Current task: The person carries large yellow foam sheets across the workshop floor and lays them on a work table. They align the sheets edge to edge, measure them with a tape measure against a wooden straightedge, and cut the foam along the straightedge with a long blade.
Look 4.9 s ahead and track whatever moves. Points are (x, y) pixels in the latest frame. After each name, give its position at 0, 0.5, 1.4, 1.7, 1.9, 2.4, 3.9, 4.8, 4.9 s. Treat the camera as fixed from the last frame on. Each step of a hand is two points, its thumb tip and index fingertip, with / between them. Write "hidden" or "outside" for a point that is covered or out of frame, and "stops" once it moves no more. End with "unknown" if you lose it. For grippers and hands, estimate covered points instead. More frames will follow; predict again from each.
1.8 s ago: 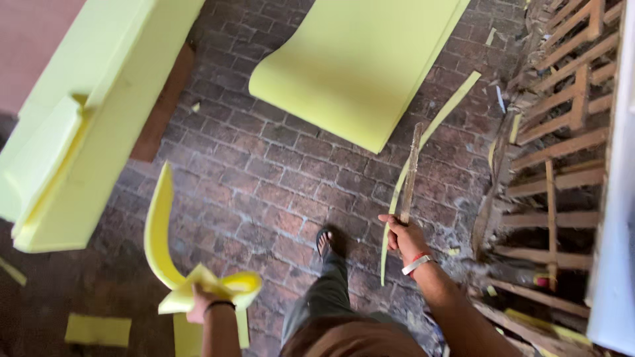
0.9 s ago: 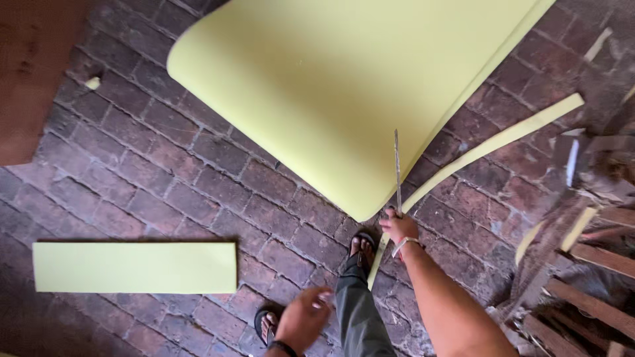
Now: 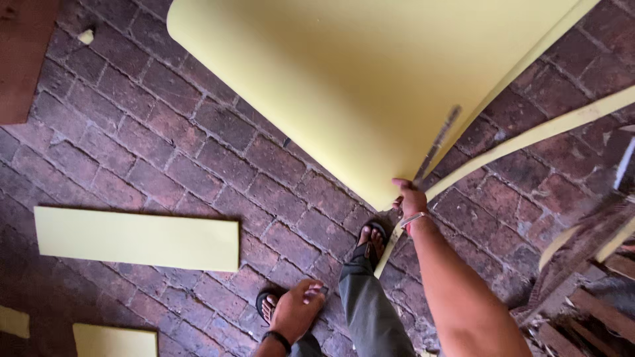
long metal blade: (436, 147) outside hidden hidden hidden outside hidden outside outside
large yellow foam sheet: (372, 79) hidden hidden hidden hidden hidden hidden hidden outside
large folded yellow foam sheet: hidden (512, 76) hidden hidden hidden outside stops
left hand: (321, 297)/(318, 286) (339, 244)/(311, 209) (518, 88)/(289, 32) (342, 177)/(269, 113) (216, 224)/(191, 192) unknown
right hand: (400, 177)/(388, 176) (403, 20)/(362, 24) unknown

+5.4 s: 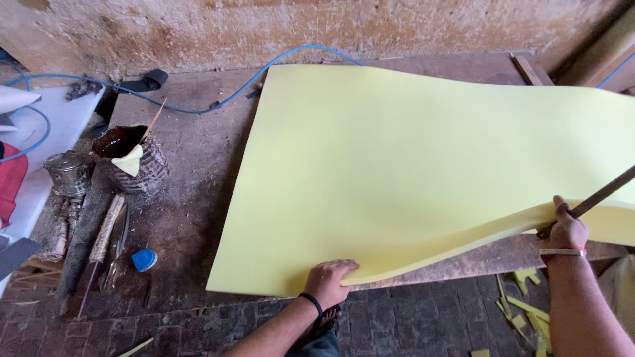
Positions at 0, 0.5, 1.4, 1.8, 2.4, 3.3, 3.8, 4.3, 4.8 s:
long metal blade: (600, 195) outside (295, 219) (276, 221) (324, 229) (392, 227) (333, 229) (406, 216) (424, 214)
large yellow foam sheet: (427, 164) (483, 168) (348, 208) stops
blue tape measure: (144, 260) (144, 260) (144, 260) (134, 257) (269, 265) (243, 245) (304, 267) (226, 257) (218, 253)
left hand: (350, 281)/(354, 267) (380, 295)/(388, 277) (200, 292)/(186, 284) (175, 259)/(155, 247) (294, 256)/(294, 262) (259, 236)/(250, 234) (322, 266)/(310, 247) (243, 260)/(245, 259) (238, 257)/(240, 256)
right hand: (559, 197)/(551, 195) outside/(615, 179) (308, 248)/(313, 240) (279, 251)/(283, 252) (312, 260)/(314, 260) (379, 256)/(377, 257) (332, 259)/(338, 265) (380, 248)/(386, 251) (398, 242)/(403, 245)

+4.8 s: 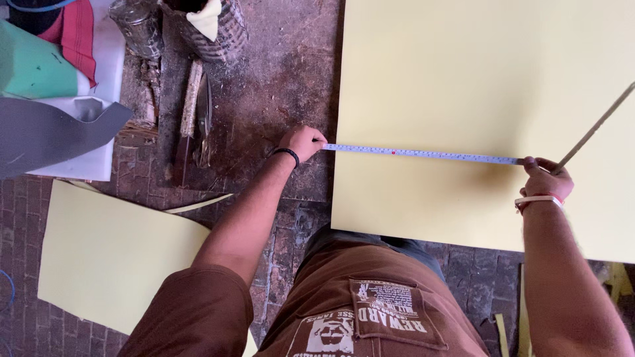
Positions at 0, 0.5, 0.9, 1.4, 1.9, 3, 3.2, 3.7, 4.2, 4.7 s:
long metal blade: (595, 127) (607, 129) (609, 131) (607, 129) (560, 176) (556, 211) (578, 229) (551, 125) (549, 71) (560, 77)
blue tape measure: (313, 144) (313, 145) (313, 146) (314, 148) (317, 150) (316, 153) (315, 153) (325, 56) (325, 33) (324, 32)
left hand: (323, 144)/(324, 142) (324, 145)/(325, 143) (324, 146)/(325, 145) (324, 148)/(326, 147) (326, 152)/(327, 149) (323, 156)/(324, 154) (323, 156)/(324, 153) (334, 60)/(335, 59) (333, 40)/(333, 41) (333, 38)/(333, 41)
right hand: (529, 157)/(534, 163) (545, 151)/(546, 155) (548, 156)/(553, 157) (547, 161)/(549, 164) (541, 212)/(543, 206) (558, 251)/(562, 242) (568, 263)/(574, 256) (537, 165)/(540, 159) (540, 109)/(543, 104) (548, 117)/(554, 109)

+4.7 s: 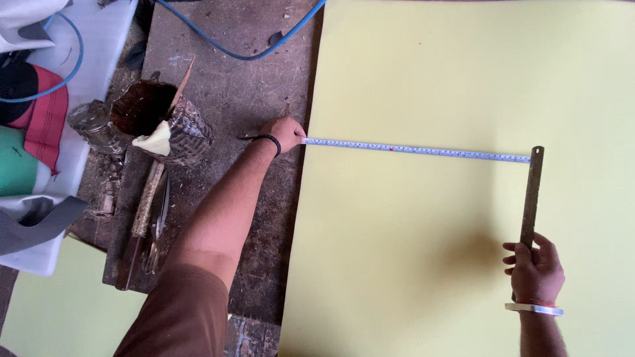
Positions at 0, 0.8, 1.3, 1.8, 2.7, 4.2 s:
long metal blade: (531, 203) (548, 207) (552, 231) (524, 268) outside outside
blue tape measure: (292, 136) (294, 142) (296, 144) (311, 210) hidden hidden
left hand: (302, 139)/(304, 139) (300, 146)/(300, 143) (300, 144)/(302, 143) (333, 203)/(329, 187) outside outside
right hand: (519, 244)/(526, 235) (547, 250)/(550, 237) (553, 267)/(556, 254) (497, 307)/(492, 300) outside outside

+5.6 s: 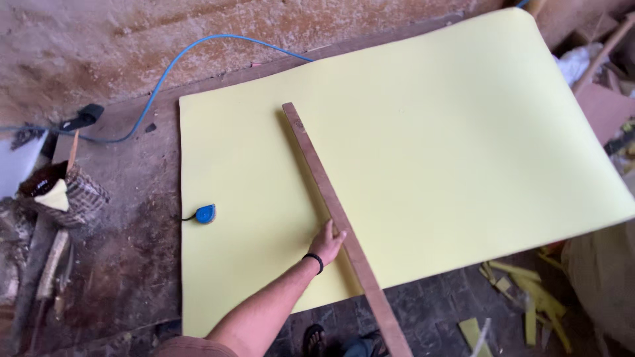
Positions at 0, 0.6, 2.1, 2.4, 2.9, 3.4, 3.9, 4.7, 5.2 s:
long metal blade: hidden (396, 265) (376, 261) (380, 223) (342, 157) (306, 95) (304, 88) (304, 100) (342, 222)
long wooden straightedge: (339, 220) (323, 187) (327, 206) (324, 201) (320, 175) (314, 149) stops
left hand: (345, 234)/(332, 219) (338, 199)/(318, 171) (337, 205)/(319, 179) (330, 195)/(320, 178) (322, 182)/(310, 143) stops

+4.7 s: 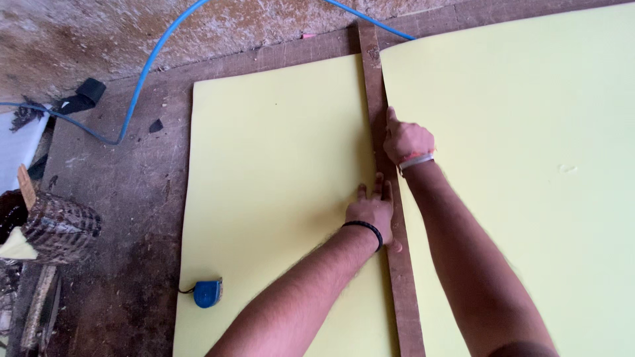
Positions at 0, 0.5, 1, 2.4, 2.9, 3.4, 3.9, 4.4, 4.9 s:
long metal blade: (385, 94) (422, 341) outside outside outside outside outside outside (578, 266)
long wooden straightedge: (389, 193) (389, 193) (389, 193) (389, 193) (408, 288) (472, 288) (471, 247) (530, 233) (544, 229)
left hand: (397, 253)/(385, 181) (396, 245)/(386, 177) outside/(400, 308) outside/(398, 308) outside/(403, 305) (311, 325)/(301, 284) (311, 347)/(293, 304) outside/(300, 325) outside/(298, 339)
right hand: (393, 130)/(389, 108) outside/(426, 347) outside outside outside outside outside outside outside/(580, 337)

